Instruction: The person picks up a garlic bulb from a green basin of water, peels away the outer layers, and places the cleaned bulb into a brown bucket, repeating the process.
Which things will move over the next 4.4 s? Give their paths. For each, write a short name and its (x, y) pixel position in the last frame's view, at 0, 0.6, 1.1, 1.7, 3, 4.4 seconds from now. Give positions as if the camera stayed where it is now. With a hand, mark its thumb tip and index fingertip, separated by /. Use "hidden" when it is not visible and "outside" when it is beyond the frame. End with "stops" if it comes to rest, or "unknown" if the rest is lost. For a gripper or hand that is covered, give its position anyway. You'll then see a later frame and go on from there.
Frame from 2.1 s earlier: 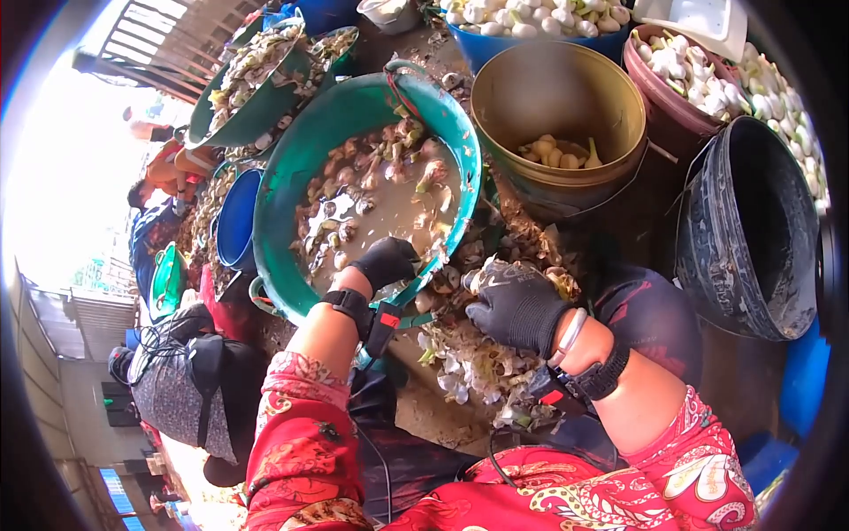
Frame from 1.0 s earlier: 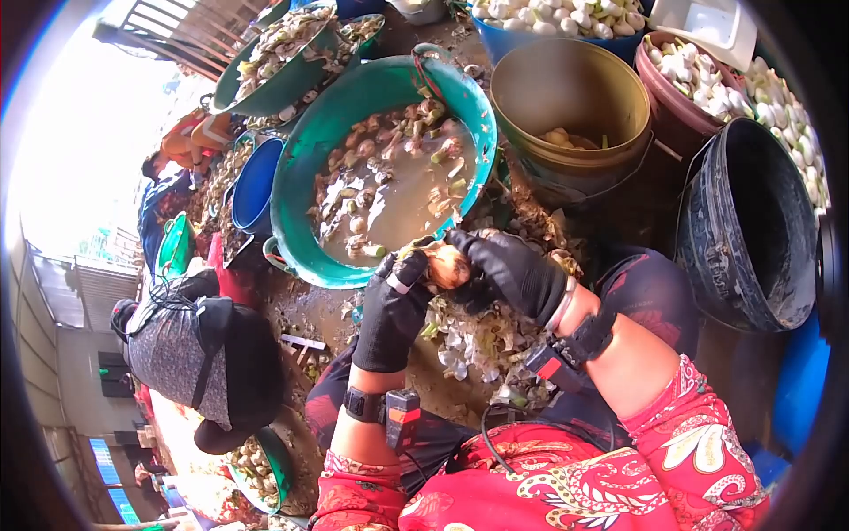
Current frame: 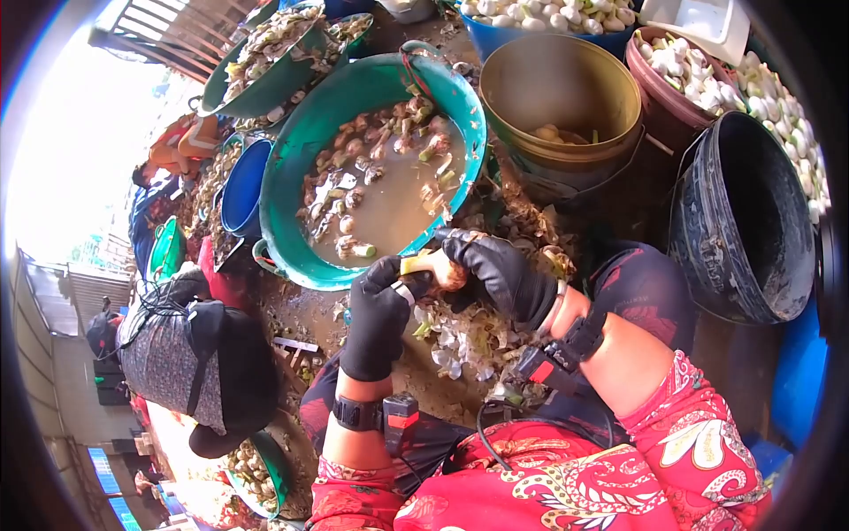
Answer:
garlic bulb: (444, 269) (443, 284) (405, 261) (597, 100) hidden hidden
garlic bulb: hidden hidden hidden hidden (434, 153) (457, 249)
left hand: (423, 280)/(426, 267) (422, 286)/(419, 262) (385, 276)/(385, 264) (409, 169)/(401, 163) (433, 166)/(417, 158) (415, 257)/(420, 241)
right hand: (451, 250)/(436, 250) (443, 258)/(432, 282) (476, 315)/(470, 311) (474, 247)/(477, 238) (485, 197)/(485, 201) (467, 221)/(443, 234)

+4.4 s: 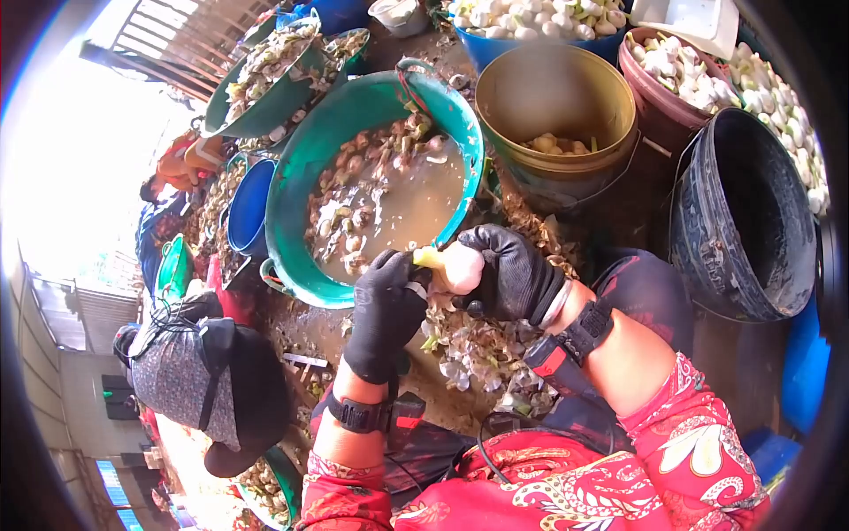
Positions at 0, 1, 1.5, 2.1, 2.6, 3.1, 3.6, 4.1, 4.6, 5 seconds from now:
garlic bulb: (458, 267) (459, 258) (443, 278) (402, 260) (396, 249) (412, 260) (393, 33) hidden hidden hidden
garlic bulb: hidden hidden hidden hidden hidden hidden hidden hidden (408, 277) (424, 269)
left hand: (418, 276)/(422, 260) (428, 277)/(428, 245) (416, 291)/(422, 268) (376, 274)/(377, 250) (387, 275)/(397, 260) (394, 275)/(411, 270) (333, 116)/(345, 84) (362, 276)/(378, 272) (366, 273)/(382, 279) (393, 275)/(407, 278)
right hand: (466, 240)/(443, 254) (449, 280)/(443, 242) (466, 232)/(450, 237) (457, 280)/(451, 248) (504, 194)/(500, 200) (492, 206)/(495, 209) (482, 244)/(476, 240) (467, 284)/(465, 271) (404, 307)/(399, 269) (424, 278)/(413, 262)

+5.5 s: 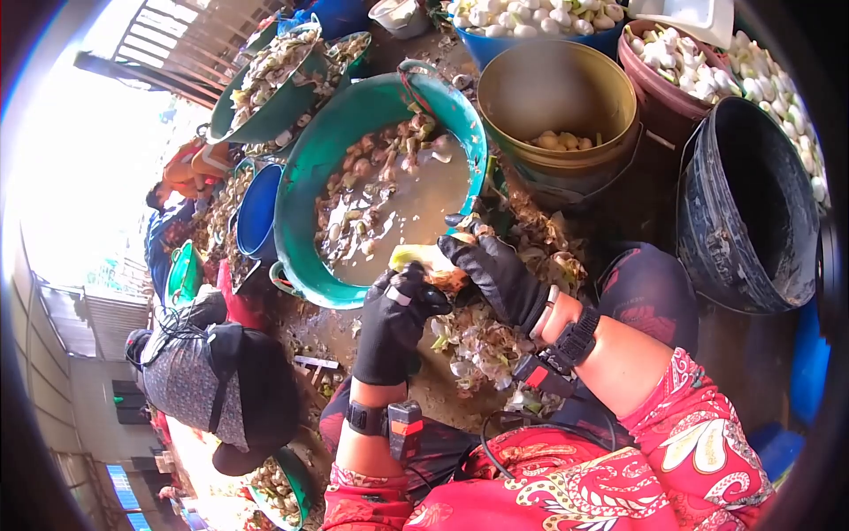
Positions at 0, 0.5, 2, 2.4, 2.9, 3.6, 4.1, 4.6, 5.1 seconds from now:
garlic bulb: (440, 267) (458, 292) (403, 157) (575, 128) hidden hidden hidden hidden hidden
garlic bulb: hidden hidden hidden hidden (391, 240) (464, 254) (472, 252) (473, 259) (495, 270)
left hand: (425, 279)/(431, 275) (415, 301)/(423, 286) (320, 200)/(338, 177) (358, 243)/(355, 245) (377, 228)/(378, 226) (424, 267)/(421, 253) (414, 273)/(428, 269) (417, 279)/(426, 271) (413, 296)/(421, 281)
right hand: (450, 243)/(439, 233) (451, 252)/(429, 279) (471, 294)/(467, 289) (477, 276)/(461, 259) (455, 264)/(455, 256) (447, 277)/(433, 233) (448, 266)/(441, 233) (458, 253)/(441, 248) (457, 243)/(459, 264)

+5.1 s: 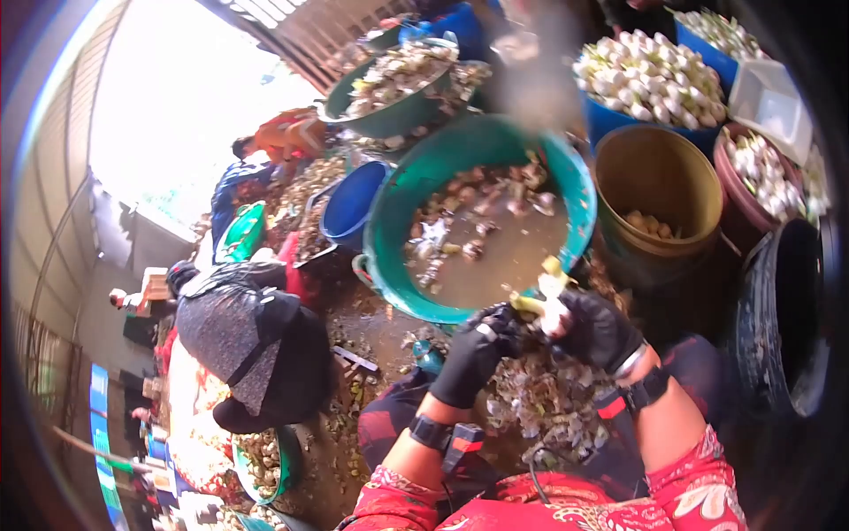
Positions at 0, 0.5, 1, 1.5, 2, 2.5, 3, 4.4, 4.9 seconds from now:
garlic bulb: (552, 316) (480, 291) (506, 194) (636, 201) stops
garlic bulb: hidden hidden hidden hidden (454, 239) (530, 288) (535, 289) (540, 290) (540, 322)
left hand: (499, 319)/(508, 308) (477, 292)/(482, 279) (450, 218)/(459, 200) (442, 250)/(447, 229) (445, 251)/(442, 244) (502, 304)/(508, 288) (508, 300)/(514, 290) (513, 310)/(521, 296) (503, 317)/(511, 309)
right hand: (552, 284)/(548, 302) (529, 343)/(527, 335) (535, 367)/(528, 359) (542, 343)/(536, 322) (531, 326)/(526, 292) (528, 307)/(531, 267) (530, 305)/(532, 277) (540, 307)/(539, 272) (549, 317)/(528, 317)

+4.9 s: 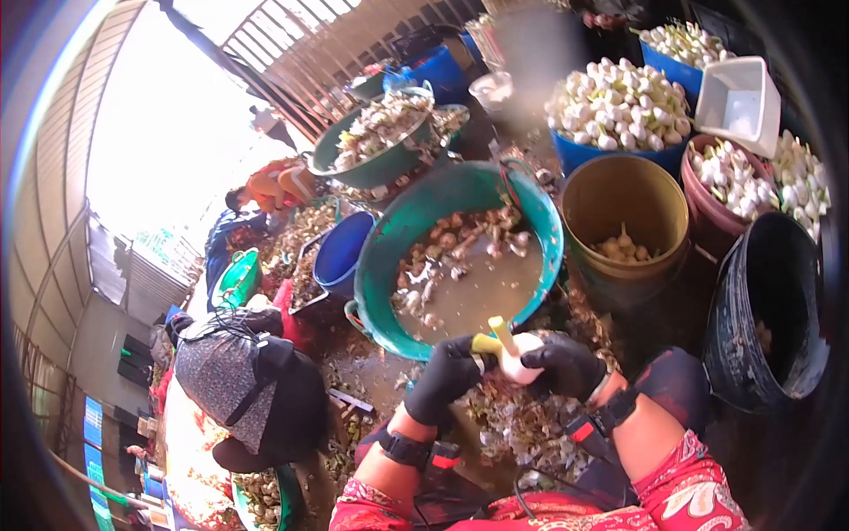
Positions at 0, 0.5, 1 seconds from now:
garlic bulb: (523, 358) (533, 335) (526, 349)
left hand: (491, 356)/(497, 349) (488, 354)/(490, 331) (503, 353)/(507, 338)
right hand: (527, 353)/(511, 355) (527, 351)/(521, 341) (532, 327)/(527, 316)

